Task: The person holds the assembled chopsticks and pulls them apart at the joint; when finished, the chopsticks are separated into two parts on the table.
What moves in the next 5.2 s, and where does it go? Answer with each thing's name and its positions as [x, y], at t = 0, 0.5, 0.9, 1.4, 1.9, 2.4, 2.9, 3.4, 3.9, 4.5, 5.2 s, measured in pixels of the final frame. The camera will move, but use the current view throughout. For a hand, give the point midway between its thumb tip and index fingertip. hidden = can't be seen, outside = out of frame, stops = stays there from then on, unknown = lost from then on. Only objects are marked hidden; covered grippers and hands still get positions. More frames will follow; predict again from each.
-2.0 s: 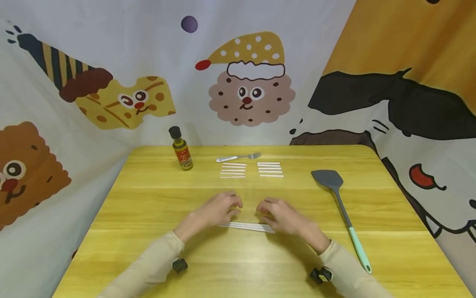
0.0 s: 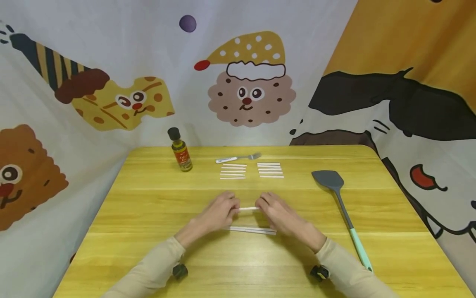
white chopstick half: [239, 209] [204, 196] [211, 193] [219, 187] [228, 182] [230, 182] stops
white chopstick half: [257, 208] [279, 198] [296, 191] [292, 184] [282, 180] [274, 179] stops
left hand: [239, 213] [207, 199] [212, 195] [218, 188] [226, 184] [231, 183] [235, 183] [235, 183] [234, 181] [238, 215] [235, 225]

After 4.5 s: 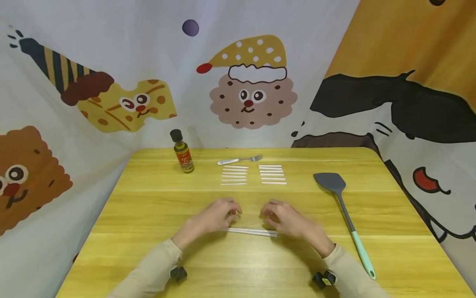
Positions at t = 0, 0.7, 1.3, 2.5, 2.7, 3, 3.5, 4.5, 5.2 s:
white chopstick half: [235, 229] [236, 231] [240, 225] [197, 195] [190, 191] [198, 191] [216, 186] [235, 189] [236, 190]
white chopstick half: [263, 231] [260, 231] [258, 224] [295, 195] [301, 190] [294, 190] [286, 186] [271, 187] [271, 189]
left hand: [240, 216] [237, 226] [241, 228] unknown
right hand: [264, 218] [261, 230] [261, 225] unknown

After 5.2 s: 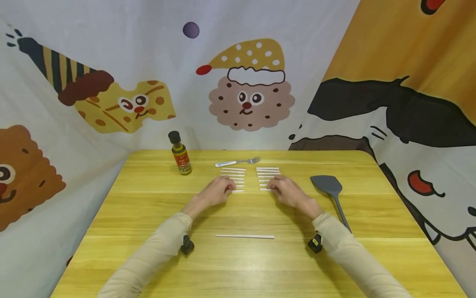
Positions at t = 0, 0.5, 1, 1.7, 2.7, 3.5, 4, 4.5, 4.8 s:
white chopstick half: [230, 236] [230, 236] [230, 236] [235, 236] [236, 223] [234, 228] [237, 227] [180, 195] [205, 196]
white chopstick half: [260, 237] [260, 237] [260, 237] [255, 237] [254, 221] [254, 227] [256, 223] [309, 191] [294, 195]
left hand: [234, 192] [232, 189] [232, 210] [237, 237] [237, 227] [232, 230] [233, 229] [177, 203] [201, 200]
right hand: [271, 190] [271, 190] [264, 199] [254, 233] [258, 223] [258, 227] [259, 224] [310, 193] [296, 195]

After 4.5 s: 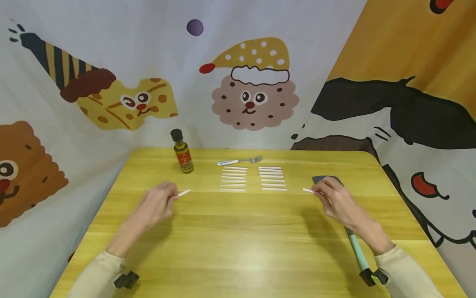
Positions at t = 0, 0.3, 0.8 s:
white chopstick half: [181, 194] [207, 195] [229, 194]
white chopstick half: [312, 191] [296, 195] [277, 191]
left hand: [179, 201] [203, 199] [227, 195]
right hand: [313, 193] [298, 196] [279, 192]

